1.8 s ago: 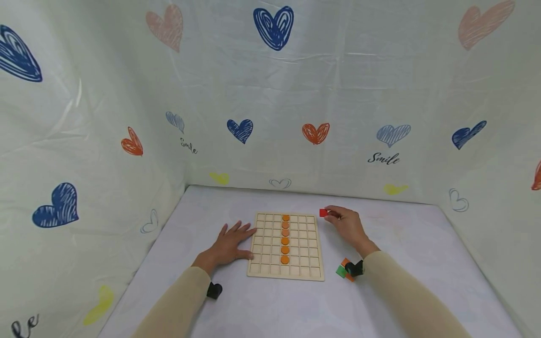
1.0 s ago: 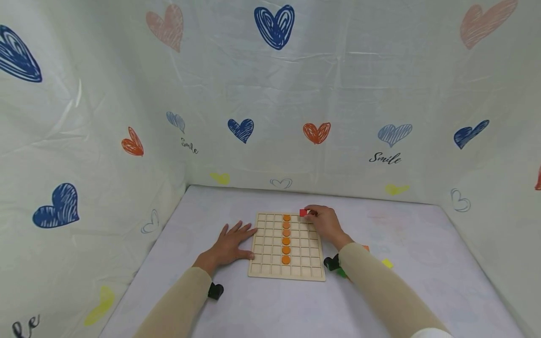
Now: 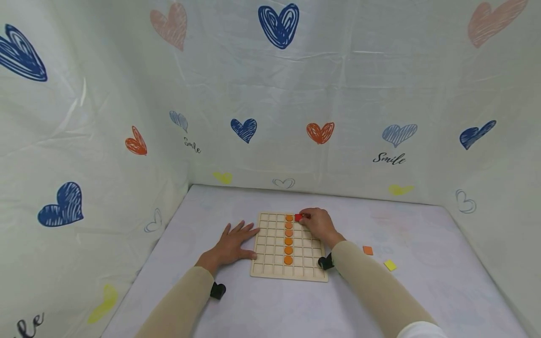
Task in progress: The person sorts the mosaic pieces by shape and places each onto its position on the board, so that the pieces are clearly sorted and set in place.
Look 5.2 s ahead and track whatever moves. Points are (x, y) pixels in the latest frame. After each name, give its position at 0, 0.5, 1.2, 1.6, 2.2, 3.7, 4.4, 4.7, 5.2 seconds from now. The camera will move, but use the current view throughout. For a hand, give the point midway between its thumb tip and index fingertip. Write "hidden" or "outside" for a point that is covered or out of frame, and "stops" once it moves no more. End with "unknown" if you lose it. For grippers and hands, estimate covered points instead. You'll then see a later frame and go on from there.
right hand: (298, 219) (297, 219) (297, 219) (298, 218) (305, 218) (367, 241) (368, 252) stops

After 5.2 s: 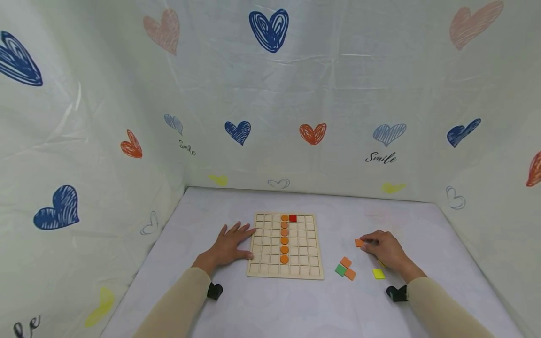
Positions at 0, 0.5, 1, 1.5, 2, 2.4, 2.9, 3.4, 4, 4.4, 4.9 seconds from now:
orange square tile: (359, 243) (358, 239) (354, 235) (349, 229) (342, 226) (335, 224) (327, 222) (318, 221) (308, 219) (301, 219) (295, 223)
right hand: (362, 247) (359, 242) (357, 237) (352, 231) (344, 228) (337, 226) (329, 224) (320, 222) (310, 222) (301, 222) (294, 224)

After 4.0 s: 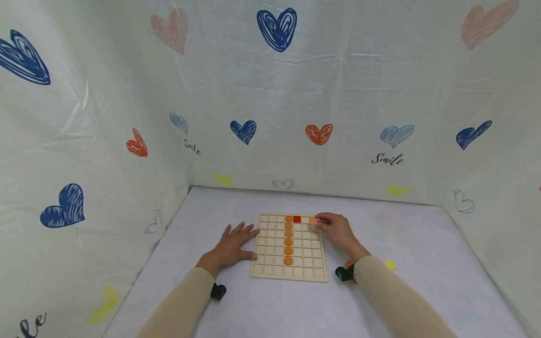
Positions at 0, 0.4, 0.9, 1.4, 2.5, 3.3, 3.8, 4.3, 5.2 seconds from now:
orange square tile: (313, 221) (306, 221) (299, 224) stops
right hand: (314, 223) (305, 223) (298, 225) (296, 227) (297, 227) (305, 224) (322, 227) (349, 234) (390, 267)

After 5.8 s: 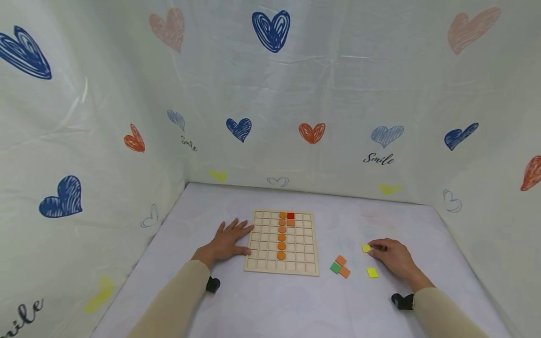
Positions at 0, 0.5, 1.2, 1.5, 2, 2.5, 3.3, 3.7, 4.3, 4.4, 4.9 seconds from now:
yellow square tile: (366, 248) (362, 244) (354, 233) (348, 225) (339, 216) (330, 214) (313, 214) (305, 217) (295, 222) (294, 222) (292, 226)
right hand: (370, 252) (365, 248) (356, 236) (350, 228) (341, 219) (331, 216) (314, 216) (306, 219) (296, 224) (295, 225) (292, 229)

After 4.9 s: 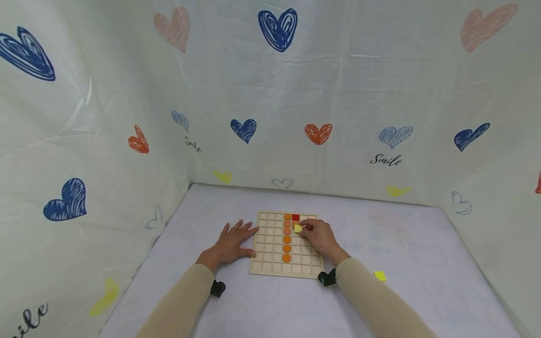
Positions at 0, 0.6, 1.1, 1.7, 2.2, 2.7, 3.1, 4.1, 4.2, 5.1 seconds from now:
right hand: (297, 231) (296, 234) (295, 234) (295, 234) (296, 233) (303, 228) (316, 225) (356, 247) (361, 252) (378, 274)

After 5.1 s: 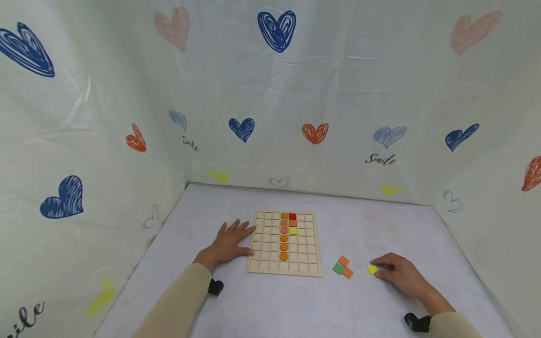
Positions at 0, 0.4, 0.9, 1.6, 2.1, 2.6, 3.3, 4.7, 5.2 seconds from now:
yellow square tile: (373, 269) (363, 256) (361, 254) (360, 244) (350, 238) (339, 232) (320, 225) (295, 234) (294, 238)
right hand: (373, 271) (365, 260) (365, 258) (363, 248) (353, 241) (342, 235) (321, 228) (295, 237) (294, 240)

